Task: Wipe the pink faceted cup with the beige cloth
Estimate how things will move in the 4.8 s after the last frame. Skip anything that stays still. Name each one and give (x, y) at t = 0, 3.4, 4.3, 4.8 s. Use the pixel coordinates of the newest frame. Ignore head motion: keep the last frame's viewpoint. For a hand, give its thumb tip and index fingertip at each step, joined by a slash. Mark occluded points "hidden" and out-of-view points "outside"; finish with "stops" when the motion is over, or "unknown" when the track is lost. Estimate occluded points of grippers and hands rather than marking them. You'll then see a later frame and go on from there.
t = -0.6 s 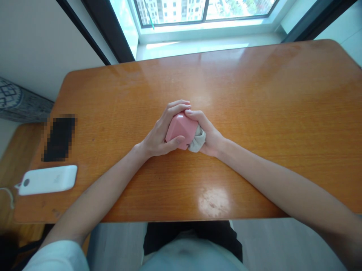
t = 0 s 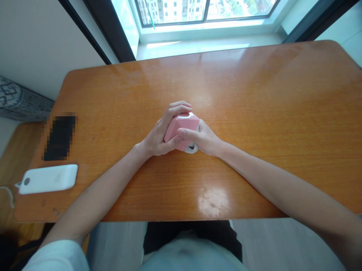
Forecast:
beige cloth: (193, 146) (185, 148) (186, 148) (196, 142)
right hand: (175, 132)/(174, 124) (169, 148)/(178, 143) (170, 148)/(178, 143) (175, 128)/(175, 124)

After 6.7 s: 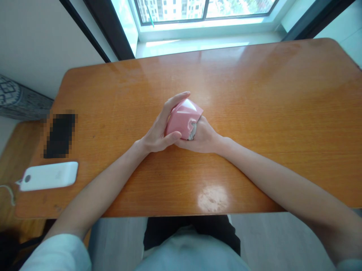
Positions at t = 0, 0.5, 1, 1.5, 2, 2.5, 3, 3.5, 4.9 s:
pink faceted cup: (184, 120) (185, 120) (182, 125) (182, 123) (181, 124) (180, 122) (180, 125) stops
beige cloth: (193, 131) (198, 135) (197, 136) (195, 127) (188, 139) (193, 130) (195, 137) (188, 141) (192, 143)
left hand: (180, 145)/(186, 97) (189, 147)/(188, 99) (182, 142)/(186, 102) (180, 137)/(187, 103) (180, 136)/(189, 104) (174, 142)/(186, 100) (183, 140)/(187, 102) (178, 143)/(188, 108) (176, 141)/(187, 102)
right hand: (173, 139)/(176, 132) (180, 112)/(178, 113) (188, 100)/(178, 110) (171, 137)/(176, 131) (170, 143)/(179, 138) (167, 139)/(174, 131) (179, 108)/(171, 113) (167, 161)/(169, 136) (171, 125)/(174, 120)

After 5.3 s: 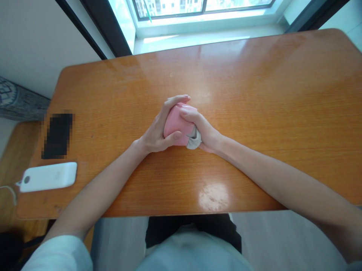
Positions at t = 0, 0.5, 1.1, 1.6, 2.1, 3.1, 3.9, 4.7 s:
beige cloth: (194, 139) (188, 139) (186, 139) (191, 136) (196, 136) (185, 146) (190, 140) (192, 134)
left hand: (181, 142)/(185, 100) (177, 140)/(186, 104) (174, 136)/(187, 97) (170, 141)/(185, 97) (178, 142)/(188, 102) (176, 139)/(188, 105) (170, 143)/(185, 101) (171, 144)/(188, 109)
right hand: (180, 106)/(172, 114) (166, 156)/(175, 139) (169, 144)/(178, 140) (165, 136)/(173, 131) (181, 103)/(174, 115) (173, 142)/(177, 139) (166, 136)/(172, 127) (170, 156)/(170, 129)

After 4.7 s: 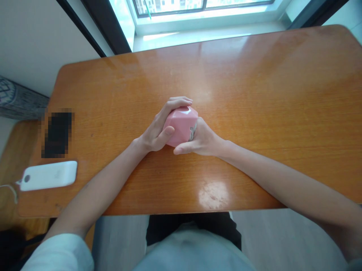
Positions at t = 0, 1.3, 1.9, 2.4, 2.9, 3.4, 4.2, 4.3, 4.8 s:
beige cloth: (193, 132) hidden (184, 143) (194, 137) (189, 135) (186, 139) (191, 134) (189, 141) (189, 140)
left hand: (172, 142)/(188, 106) (180, 144)/(190, 102) (173, 138)/(187, 103) (174, 143)/(187, 98) (177, 136)/(187, 102) (169, 135)/(187, 98) (178, 139)/(187, 107) (178, 139)/(188, 108) (167, 141)/(185, 100)

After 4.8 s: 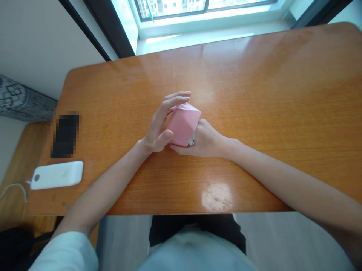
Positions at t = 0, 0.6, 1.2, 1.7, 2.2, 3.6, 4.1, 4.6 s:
beige cloth: (191, 141) (192, 144) (188, 148) (236, 138) hidden (196, 116) stops
left hand: (171, 142)/(188, 102) (178, 137)/(190, 107) (183, 143)/(196, 113) (184, 142)/(195, 111) (187, 141)/(191, 106) outside unknown
right hand: (173, 144)/(177, 138) (174, 131)/(171, 125) (178, 159)/(180, 146) (246, 123)/(234, 132) unknown

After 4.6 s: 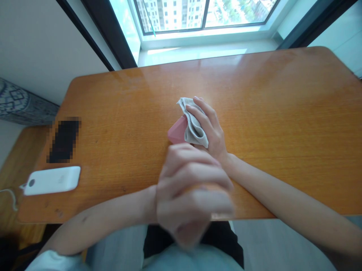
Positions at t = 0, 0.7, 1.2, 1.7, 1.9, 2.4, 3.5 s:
pink faceted cup: (181, 131) (184, 128) (187, 125) (187, 125) (178, 132) (178, 134) (189, 125)
beige cloth: (193, 124) (193, 123) (210, 114) (209, 116) (193, 126) (192, 126) (211, 113)
left hand: (211, 208)/(236, 194) (194, 143)/(183, 111) (192, 137)/(182, 117) (192, 137)/(182, 118) (193, 138)/(183, 121) (190, 137)/(182, 123) (190, 138)/(183, 118)
right hand: (191, 135)/(188, 108) (198, 140)/(190, 109) (204, 121)/(194, 102) (202, 124)/(193, 105) (187, 143)/(180, 117) (188, 143)/(180, 118) (208, 118)/(194, 106)

